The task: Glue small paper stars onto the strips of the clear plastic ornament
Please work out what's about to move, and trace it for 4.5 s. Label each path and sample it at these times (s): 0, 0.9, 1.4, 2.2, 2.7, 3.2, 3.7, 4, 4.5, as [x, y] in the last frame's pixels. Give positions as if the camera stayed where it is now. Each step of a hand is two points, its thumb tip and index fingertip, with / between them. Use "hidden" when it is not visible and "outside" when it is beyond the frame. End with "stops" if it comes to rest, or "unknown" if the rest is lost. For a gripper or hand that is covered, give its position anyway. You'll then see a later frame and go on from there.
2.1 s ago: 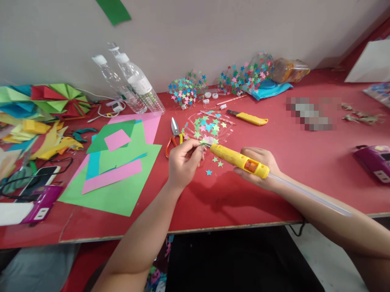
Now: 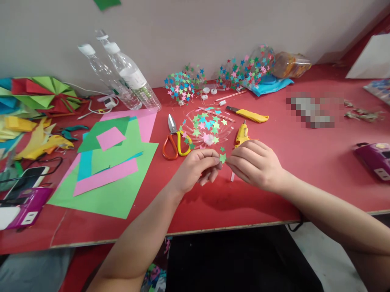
light green paper star: [222, 159] [219, 151] [217, 148] [215, 148] stops
left hand: [220, 159]/[219, 169] [207, 150]/[213, 145] [211, 154]/[215, 149] [213, 152]/[215, 150] [213, 151]/[214, 151] [212, 148]/[213, 149] [210, 147]/[210, 151] stops
right hand: [230, 164]/[226, 164] [224, 153]/[227, 157] [221, 152]/[221, 151] [219, 149]/[219, 149] stops

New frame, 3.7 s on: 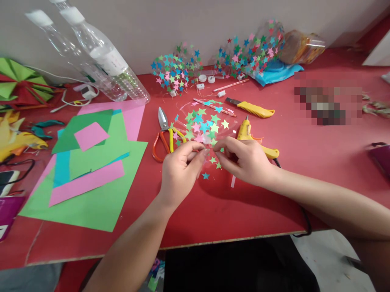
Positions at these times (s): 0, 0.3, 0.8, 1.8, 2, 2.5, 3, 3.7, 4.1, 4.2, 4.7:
left hand: [207, 151]/[207, 156] [208, 150]/[207, 155] [208, 150]/[207, 155] [208, 151]/[207, 155] [208, 151]/[207, 155] [210, 153]/[209, 156] [210, 153]/[211, 156] [209, 153]/[211, 155] [208, 154]/[213, 154] [209, 154]/[213, 154] [207, 152]/[211, 148]

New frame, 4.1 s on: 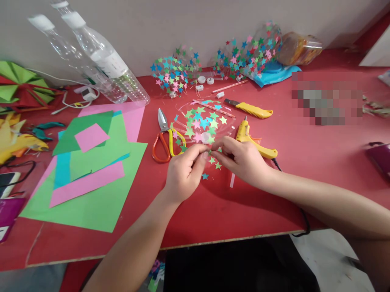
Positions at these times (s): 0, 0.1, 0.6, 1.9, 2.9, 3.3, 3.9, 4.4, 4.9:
left hand: [207, 154]/[211, 155] [208, 155]/[212, 154] [206, 152]/[210, 148] [195, 146]/[198, 143] [195, 146]/[197, 143] [196, 146]/[196, 140] [176, 135]/[174, 127] [188, 155]/[194, 144] [203, 160]/[210, 151]
right hand: [213, 153]/[213, 150] [214, 152]/[213, 149] [217, 154]/[215, 152] [209, 154]/[206, 149] [213, 157]/[209, 146] [235, 131]/[227, 118] [238, 146]/[230, 142] [217, 165]/[224, 169] [221, 165]/[227, 170]

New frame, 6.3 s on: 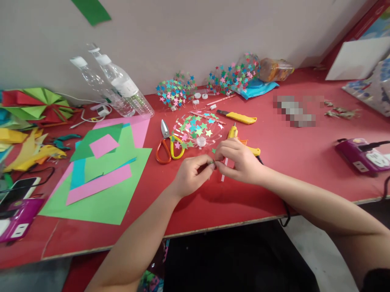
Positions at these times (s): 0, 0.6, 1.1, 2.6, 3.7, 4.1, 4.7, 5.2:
yellow hot glue gun: [235, 135] [234, 141] [232, 141] [228, 158] [229, 157] [228, 157] [238, 148] [237, 142]
light green paper star: [214, 163] [200, 152] [192, 147] [192, 145] [192, 144] [192, 144] [195, 147] [206, 152]
left hand: [213, 165]/[210, 174] [197, 155]/[197, 162] [190, 150]/[190, 155] [193, 148]/[195, 154] [193, 149]/[194, 154] [193, 149]/[194, 153] [195, 154]/[198, 155] [203, 154]/[205, 160]
right hand: [218, 162]/[221, 166] [240, 148]/[240, 146] [245, 152]/[241, 146] [221, 168]/[230, 169] [221, 169]/[228, 168] [222, 167]/[230, 169] [227, 157]/[233, 156] [247, 149]/[245, 145]

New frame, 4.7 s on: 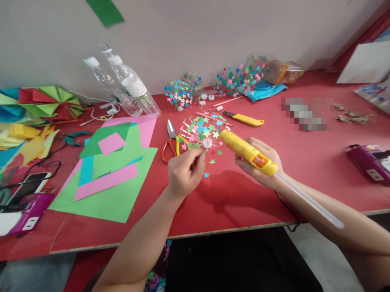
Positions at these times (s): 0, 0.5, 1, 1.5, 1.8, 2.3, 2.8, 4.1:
yellow hot glue gun: [247, 152] [244, 144] [239, 136] stops
light green paper star: [203, 148] [213, 154] [216, 159] [214, 156] [224, 141] [213, 153] [215, 154] [211, 153]
left hand: [202, 156]/[206, 157] [211, 156]/[212, 163] [215, 159]/[214, 166] [209, 156]/[209, 162] [202, 152]/[206, 146] [206, 155]/[208, 148] [207, 157]/[209, 154] [210, 156]/[211, 154]
right hand: [236, 160]/[241, 159] [254, 152]/[251, 147] [226, 165]/[221, 167] [224, 159]/[220, 162] [229, 143]/[226, 146] [220, 153]/[218, 157] [219, 154]/[220, 158] [216, 153]/[216, 153]

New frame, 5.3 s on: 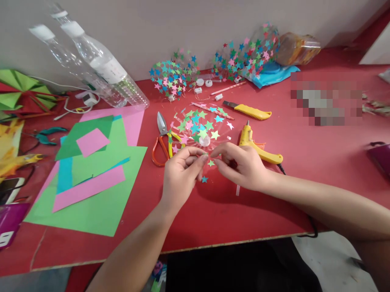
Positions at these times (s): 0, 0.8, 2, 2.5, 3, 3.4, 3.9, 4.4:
left hand: [206, 155]/[204, 158] [206, 153]/[204, 157] [203, 151]/[201, 155] [203, 151]/[201, 155] [205, 152]/[209, 165] [206, 153]/[205, 170] [207, 153]/[214, 156] [206, 155]/[214, 154]
right hand: [217, 161]/[214, 160] [218, 164]/[213, 163] [218, 164]/[212, 165] [218, 164]/[212, 164] [213, 160]/[209, 155] [209, 160]/[212, 158] [213, 158]/[209, 152] [214, 159]/[216, 160]

